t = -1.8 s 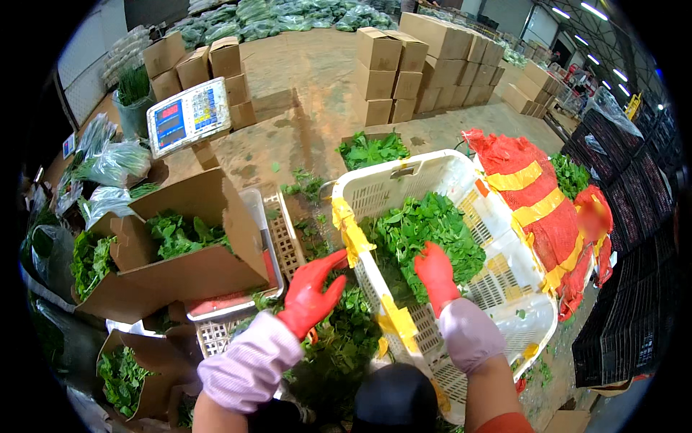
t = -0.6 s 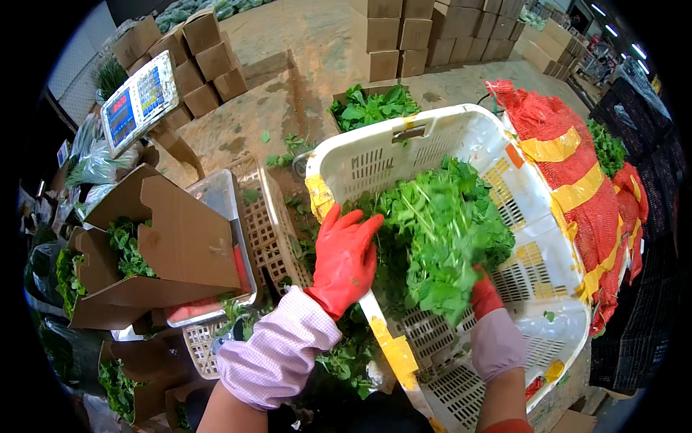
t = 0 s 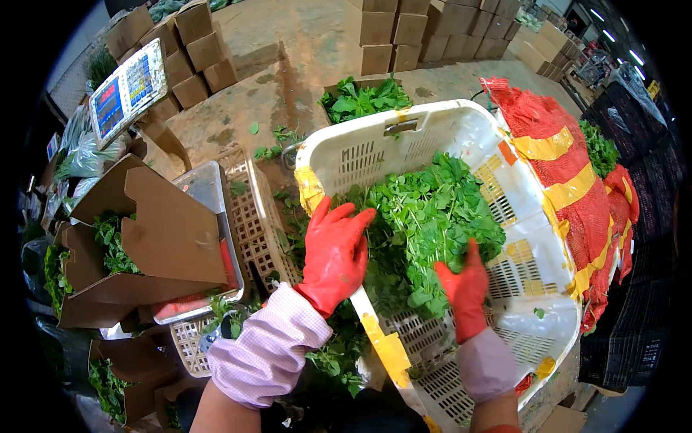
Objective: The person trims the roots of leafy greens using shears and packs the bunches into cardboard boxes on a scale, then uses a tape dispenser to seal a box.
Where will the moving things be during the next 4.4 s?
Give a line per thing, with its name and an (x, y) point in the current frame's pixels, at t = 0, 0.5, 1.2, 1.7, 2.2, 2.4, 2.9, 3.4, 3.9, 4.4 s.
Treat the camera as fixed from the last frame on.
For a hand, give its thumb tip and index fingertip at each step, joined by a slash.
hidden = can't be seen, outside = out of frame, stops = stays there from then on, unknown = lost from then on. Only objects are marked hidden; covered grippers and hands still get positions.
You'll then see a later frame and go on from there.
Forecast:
bunch of leafy greens: (438, 238) (423, 226) (463, 269) (410, 310) (243, 410) (251, 416) (244, 379) (177, 375) (183, 378) (235, 377)
left hand: (354, 240)/(370, 211) (360, 239)/(375, 212) (367, 238)/(380, 209) (359, 374)/(335, 208) (206, 415)/(201, 378) (161, 389)/(212, 367) (252, 420)/(253, 384) (189, 388)/(173, 358) (207, 403)/(187, 368) (246, 401)/(245, 367)
right hand: (437, 267)/(472, 240) (419, 251)/(447, 224) (475, 322)/(476, 305) (438, 388)/(443, 359) (262, 400)/(256, 388) (268, 405)/(262, 398) (274, 394)/(274, 374) (255, 374)/(264, 347) (287, 302)/(294, 302) (273, 342)/(277, 330)

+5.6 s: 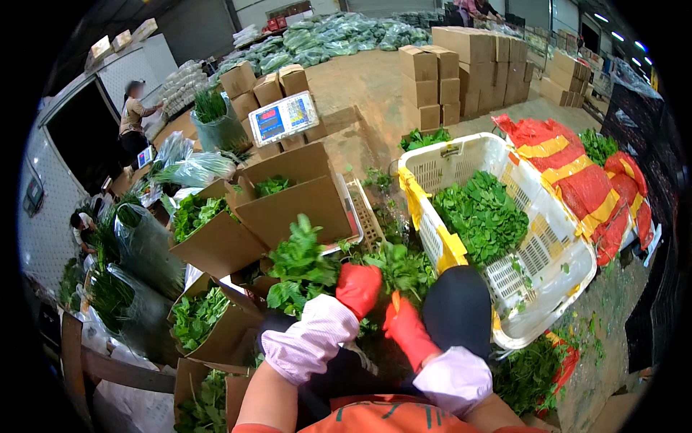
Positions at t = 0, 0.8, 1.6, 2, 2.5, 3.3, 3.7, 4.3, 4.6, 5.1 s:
orange-handled knife: (396, 298) (400, 304) (402, 253) (404, 252) (409, 248) (402, 239) (372, 266) stops
bunch of leafy greens: (341, 267) (359, 282) (362, 302) (225, 144) (275, 192) (272, 198) stops
left hand: (368, 285)/(365, 280) (380, 303)/(383, 287) (365, 300)/(382, 277) (287, 148)/(279, 124) (297, 198)/(300, 179) (295, 167)/(298, 146) (390, 230)/(398, 209) (441, 220)/(446, 206) stops
right hand: (388, 305)/(388, 308) (382, 305)/(382, 308) (398, 282)/(395, 275) (397, 280)/(396, 271) (401, 277)/(391, 282) (393, 248)/(395, 254) (425, 201)/(421, 201) (483, 219)/(498, 199) (496, 215)/(502, 201) (505, 210)/(506, 204)

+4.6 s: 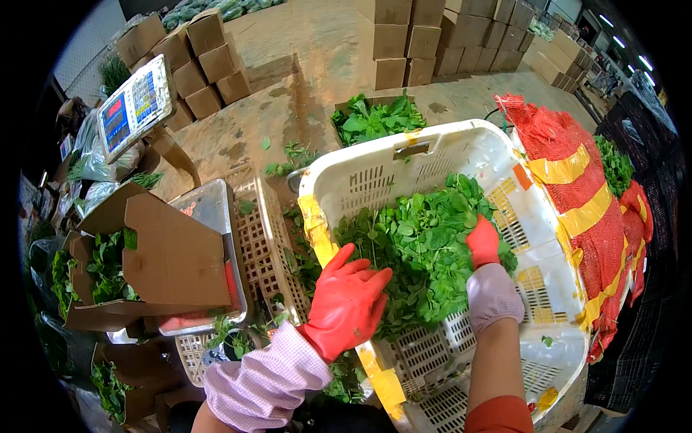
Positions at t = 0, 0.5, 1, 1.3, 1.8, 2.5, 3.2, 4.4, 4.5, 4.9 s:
bunch of leafy greens: (467, 233) (479, 246) (460, 238) (499, 241) (500, 281) hidden (124, 243) (103, 269) stops
left hand: (379, 299)/(391, 272) (377, 298)/(387, 273) (376, 297)/(388, 271) (378, 296)/(388, 272) (456, 369)/(424, 272) unknown
right hand: (469, 236)/(481, 215) (485, 238)/(487, 226) (447, 255)/(481, 226) (491, 259)/(494, 241) (488, 311)/(507, 273) unknown

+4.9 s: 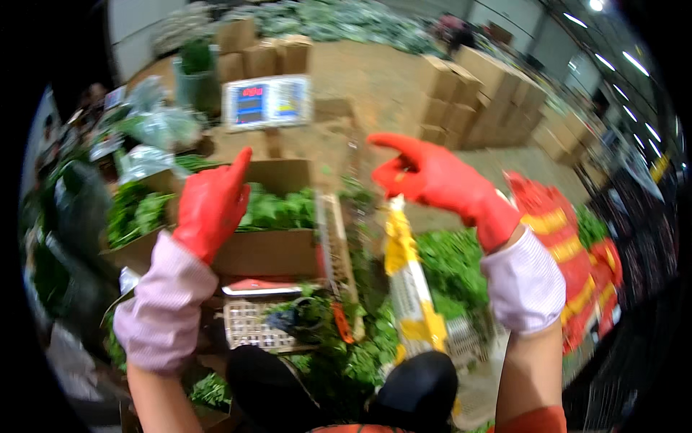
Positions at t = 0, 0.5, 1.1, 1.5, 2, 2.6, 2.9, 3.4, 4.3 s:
bunch of leafy greens: hidden hidden (463, 272) (464, 281) (465, 279) (472, 270) (489, 284) (501, 272) (350, 397)
left hand: (238, 196)/(244, 166) (438, 290)/(445, 275) (438, 289)/(446, 273) (439, 289)/(446, 272) (439, 290)/(446, 272) (442, 290)/(447, 273) (441, 288)/(446, 272) (446, 269)/(437, 237) (240, 338)/(234, 335)
right hand: (386, 185)/(375, 154) (478, 276)/(489, 271) (470, 269)/(480, 264) (456, 292)/(464, 284) (426, 294)/(457, 268) (469, 279)/(484, 263) (496, 290)/(499, 279) (510, 334)/(515, 316) outside/(418, 426)

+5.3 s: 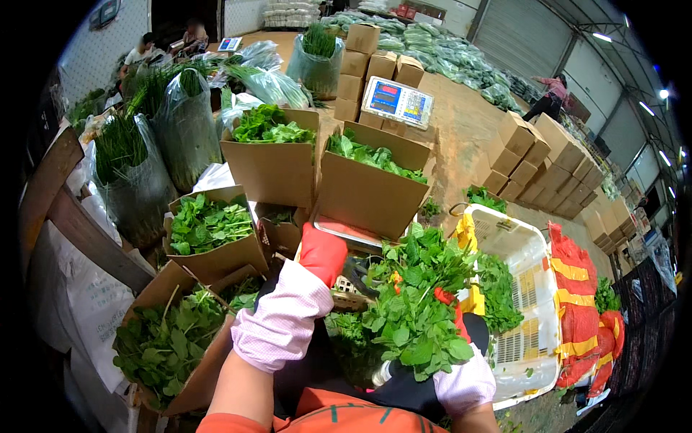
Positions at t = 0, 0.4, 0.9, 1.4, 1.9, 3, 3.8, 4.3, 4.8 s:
orange-handled knife: hidden hidden hidden hidden hidden (388, 322) (381, 335) (374, 334) (384, 324)
bunch of leafy greens: (419, 298) (409, 305) (383, 306) (332, 240) (377, 273) (371, 276) (373, 287) (376, 300) (374, 318)
left hand: (334, 248)/(335, 239) (400, 305)/(403, 287) (377, 310)/(384, 291) (334, 249)/(330, 227) (382, 280)/(384, 263) (367, 286)/(366, 277) (368, 295)/(366, 288) (371, 316)/(365, 303) (373, 316)/(386, 306)
right hand: (422, 314)/(419, 297) (411, 304)/(397, 296) (370, 324)/(371, 308) (395, 279)/(397, 278) (407, 335)/(408, 342) (382, 328)/(389, 319) (371, 341)/(375, 338) (364, 341)/(369, 340) (375, 329)/(372, 330)

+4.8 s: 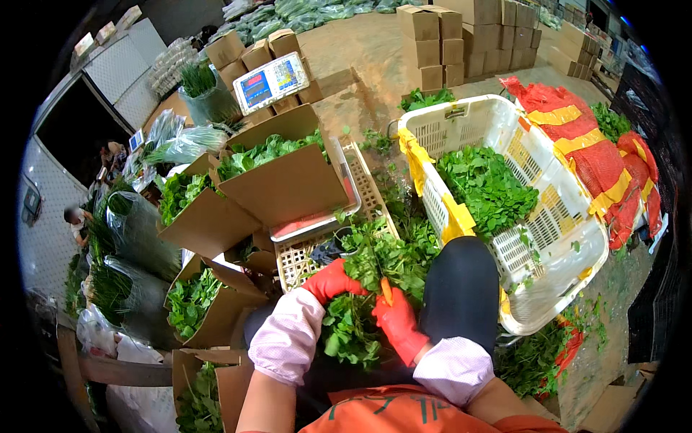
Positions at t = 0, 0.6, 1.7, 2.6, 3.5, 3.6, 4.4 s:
orange-handled knife: (386, 288) (387, 289) (397, 258) (369, 179) (411, 165) (410, 160) (400, 191)
bunch of leafy greens: (365, 292) (359, 308) (320, 305) (349, 275) (335, 261) (329, 258) (274, 153)
left hand: (362, 291)/(372, 273) (358, 304)/(372, 286) (307, 278)/(339, 249) (327, 246)/(332, 222) (292, 230)/(300, 217) (285, 227)/(292, 213) (310, 165)/(311, 125)
right hand: (381, 297)/(380, 300) (387, 299)/(390, 297) (391, 275)/(393, 256) (372, 222)/(384, 195) (412, 199)/(409, 185) (411, 200)/(409, 187) (407, 221)/(404, 212)

